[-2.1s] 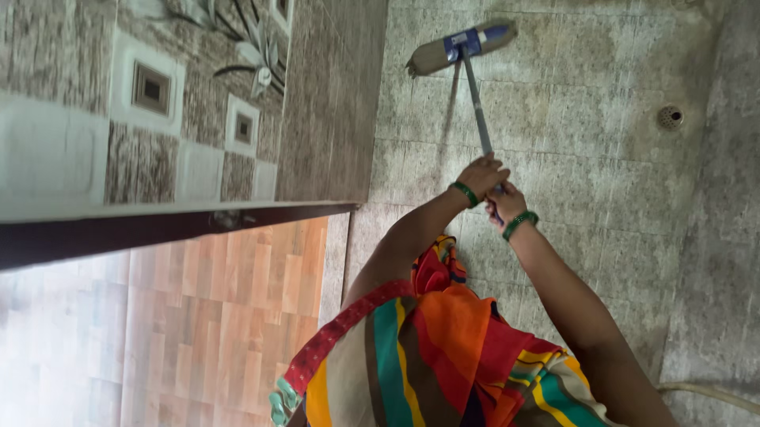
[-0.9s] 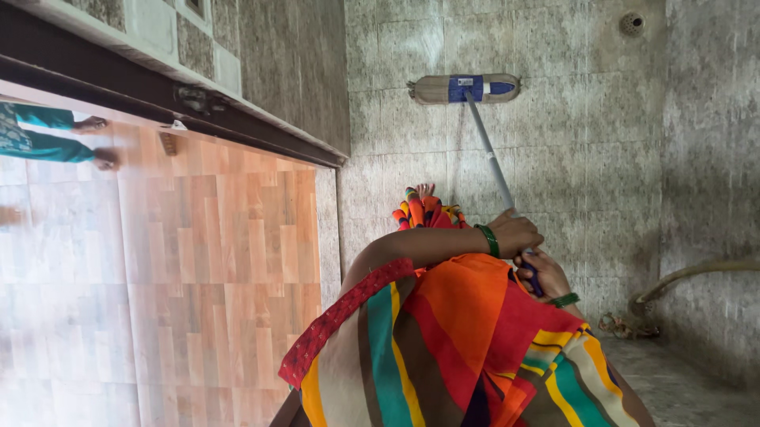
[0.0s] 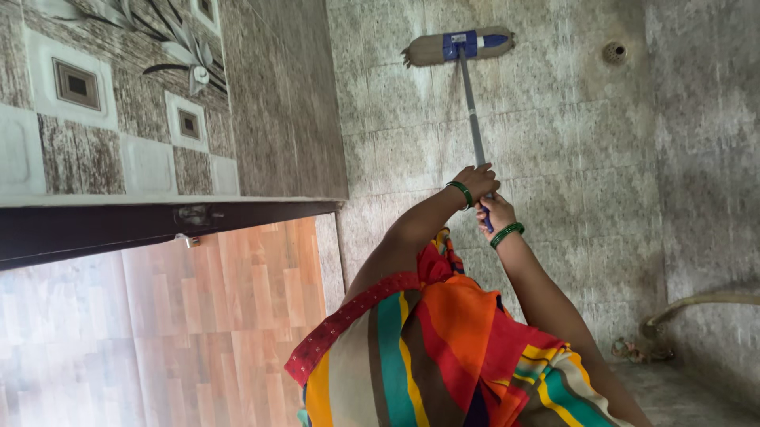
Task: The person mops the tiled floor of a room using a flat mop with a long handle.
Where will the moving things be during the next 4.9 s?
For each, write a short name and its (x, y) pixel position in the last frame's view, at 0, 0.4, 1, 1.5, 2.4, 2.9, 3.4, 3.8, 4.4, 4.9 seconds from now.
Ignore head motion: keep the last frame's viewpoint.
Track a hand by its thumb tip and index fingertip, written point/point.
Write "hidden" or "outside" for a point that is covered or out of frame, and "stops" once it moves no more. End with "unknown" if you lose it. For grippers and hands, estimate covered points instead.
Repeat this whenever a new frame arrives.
blue and grey flat mop: (464, 68) (458, 118) (447, 206) (432, 142) (430, 202) (428, 209) (405, 107) (410, 116) (488, 226) (485, 170)
left hand: (482, 200)/(492, 189) (486, 247)/(491, 241) (513, 334)/(515, 322) (484, 256)/(488, 249) (509, 331)/(508, 323) (510, 337)/(508, 327) (453, 215)/(459, 203) (460, 244)/(467, 231) (560, 350)/(564, 339) (528, 298)/(536, 286)
right hand: (483, 198)/(482, 194) (487, 254)/(488, 249) (513, 334)/(510, 331) (480, 267)/(478, 260) (511, 342)/(510, 342) (512, 340)/(510, 339) (447, 217)/(446, 213) (460, 251)/(458, 245) (562, 356)/(558, 353) (527, 310)/(524, 294)

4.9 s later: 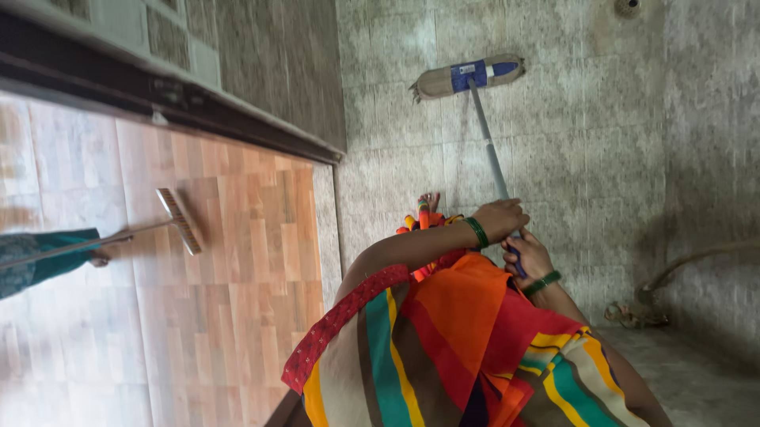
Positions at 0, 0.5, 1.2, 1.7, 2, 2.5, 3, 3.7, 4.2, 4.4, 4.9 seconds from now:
blue and grey flat mop: (476, 97) (478, 23) (504, 166) (519, 117) (539, 43) (528, 80) (515, 167) (561, 64) (537, 84) (499, 123) (464, 127)
left hand: (514, 232)/(523, 220) (491, 158)/(504, 146) (548, 306)/(557, 298) (531, 258)/(540, 254) (535, 176)/(542, 172) (508, 216)/(518, 212) (506, 286)/(516, 279) (533, 187)/(538, 184) (530, 224)/(531, 223) (532, 266)/(534, 262) (529, 261)/(533, 253)
right hand: (510, 238)/(509, 225) (495, 157)/(494, 152) (553, 307)/(550, 302) (530, 261)/(534, 258) (536, 174)/(535, 171) (511, 221)/(510, 221) (511, 282)/(511, 290) (529, 185)/(535, 186) (514, 234)/(525, 227) (526, 280)/(531, 271) (527, 270)/(527, 257)

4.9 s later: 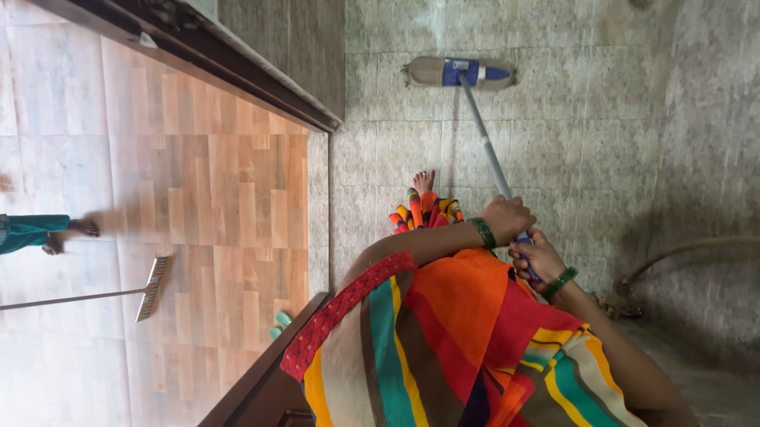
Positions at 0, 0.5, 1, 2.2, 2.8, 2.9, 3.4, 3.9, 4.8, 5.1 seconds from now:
blue and grey flat mop: (468, 95) outside (443, 51) (423, 14) (421, 56) (424, 78) (436, 102) outside (436, 92) (448, 108)
left hand: (519, 237)/(524, 228) (488, 129)/(494, 120) (487, 190)/(492, 184) (479, 125)/(479, 134) (482, 168)/(480, 178) (491, 185)/(494, 197) (508, 203)/(509, 214) (483, 112)/(486, 122) (501, 212)/(497, 224) (505, 220)/(501, 231)
right hand: (516, 244)/(518, 232) (474, 138)/(481, 126) (479, 204)/(485, 186) (463, 154)/(470, 134) (466, 203)/(474, 178) (481, 217)/(489, 193) (503, 225)/(499, 208) (470, 129)/(469, 121) (491, 230)/(490, 225) (496, 231)/(495, 233)

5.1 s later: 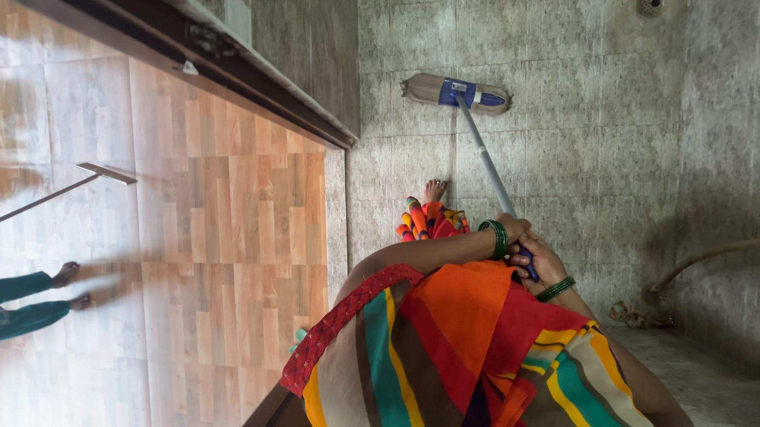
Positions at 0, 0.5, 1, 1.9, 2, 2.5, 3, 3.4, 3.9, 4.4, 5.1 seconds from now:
blue and grey flat mop: (467, 115) (469, 18) (461, 11) (477, 78) (488, 56) (511, 4) (490, 100) (502, 146) (577, 85) (584, 76) (511, 193)
left hand: (528, 224)/(524, 234) (506, 135)/(499, 146) (491, 146)/(486, 155) (484, 212)/(476, 219) (489, 190)/(480, 197) (497, 148)/(488, 156) (472, 246)/(461, 247) (463, 269)/(452, 271) (502, 197)/(492, 198) (492, 201)/(482, 202) (415, 286)/(405, 285)
right hand: (521, 234)/(520, 236) (491, 139)/(491, 142) (480, 154)/(477, 155) (473, 213)/(473, 216) (474, 191)/(476, 193) (486, 149)/(485, 152) (461, 248)/(459, 251) (450, 268)/(446, 268) (491, 191)/(490, 193) (481, 195)/(481, 198) (405, 285)/(402, 287)

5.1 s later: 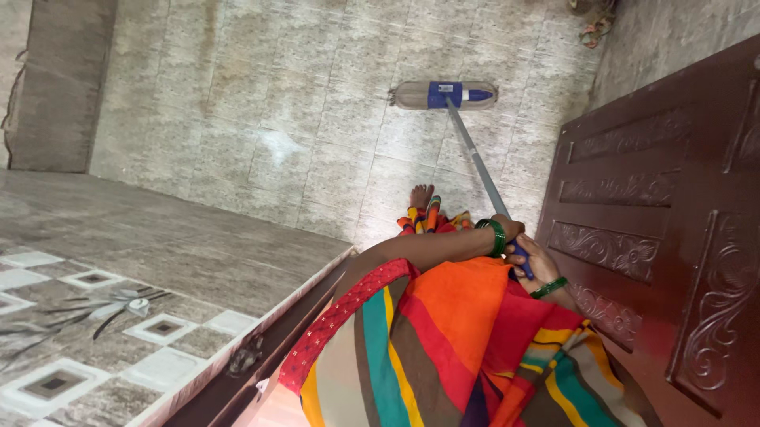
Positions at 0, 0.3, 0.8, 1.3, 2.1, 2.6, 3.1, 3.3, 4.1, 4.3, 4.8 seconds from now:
blue and grey flat mop: (455, 115) (459, 83) (465, 5) (467, 65) (490, 87) (502, 19) (500, 94) (502, 129) (529, 37) (523, 32) (485, 114)
left hand: (523, 230)/(520, 240) (511, 198)/(504, 209) (485, 131)/(479, 139) (501, 193)/(500, 205) (517, 210)/(510, 218) (510, 142)/(496, 149) (521, 230)/(534, 220) (544, 273)/(546, 270) (524, 180)/(531, 176) (506, 179)/(515, 173) (512, 265)/(514, 259)
right hand: (522, 239)/(523, 242) (504, 205)/(504, 208) (475, 133)/(474, 137) (497, 197)/(494, 199) (506, 215)/(504, 219) (497, 150)/(497, 154) (533, 227)/(528, 230) (551, 277)/(542, 278) (528, 177)/(527, 180) (512, 176)/(515, 175) (528, 271)/(525, 274)

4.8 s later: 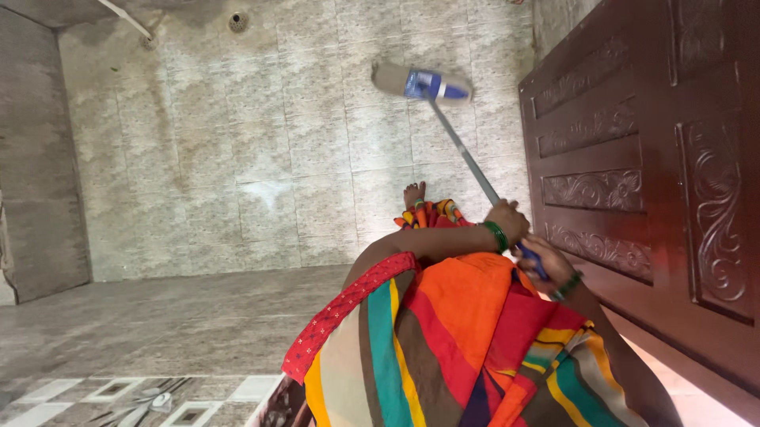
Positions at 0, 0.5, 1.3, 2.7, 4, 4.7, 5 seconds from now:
blue and grey flat mop: (435, 106) (427, 101) (402, 28) (384, 26) (396, 63) (391, 46) (415, 118)
left hand: (511, 238)/(512, 232) (511, 232)/(511, 222) (456, 157)/(459, 153) (441, 142)/(447, 130) (461, 197)/(465, 187) (470, 165)/(467, 154) (516, 229)/(515, 218)
right hand: (527, 241)/(525, 243) (517, 226)/(517, 228) (454, 159)/(456, 155) (443, 135)/(442, 132) (445, 201)/(443, 201) (452, 165)/(449, 157) (502, 230)/(506, 221)

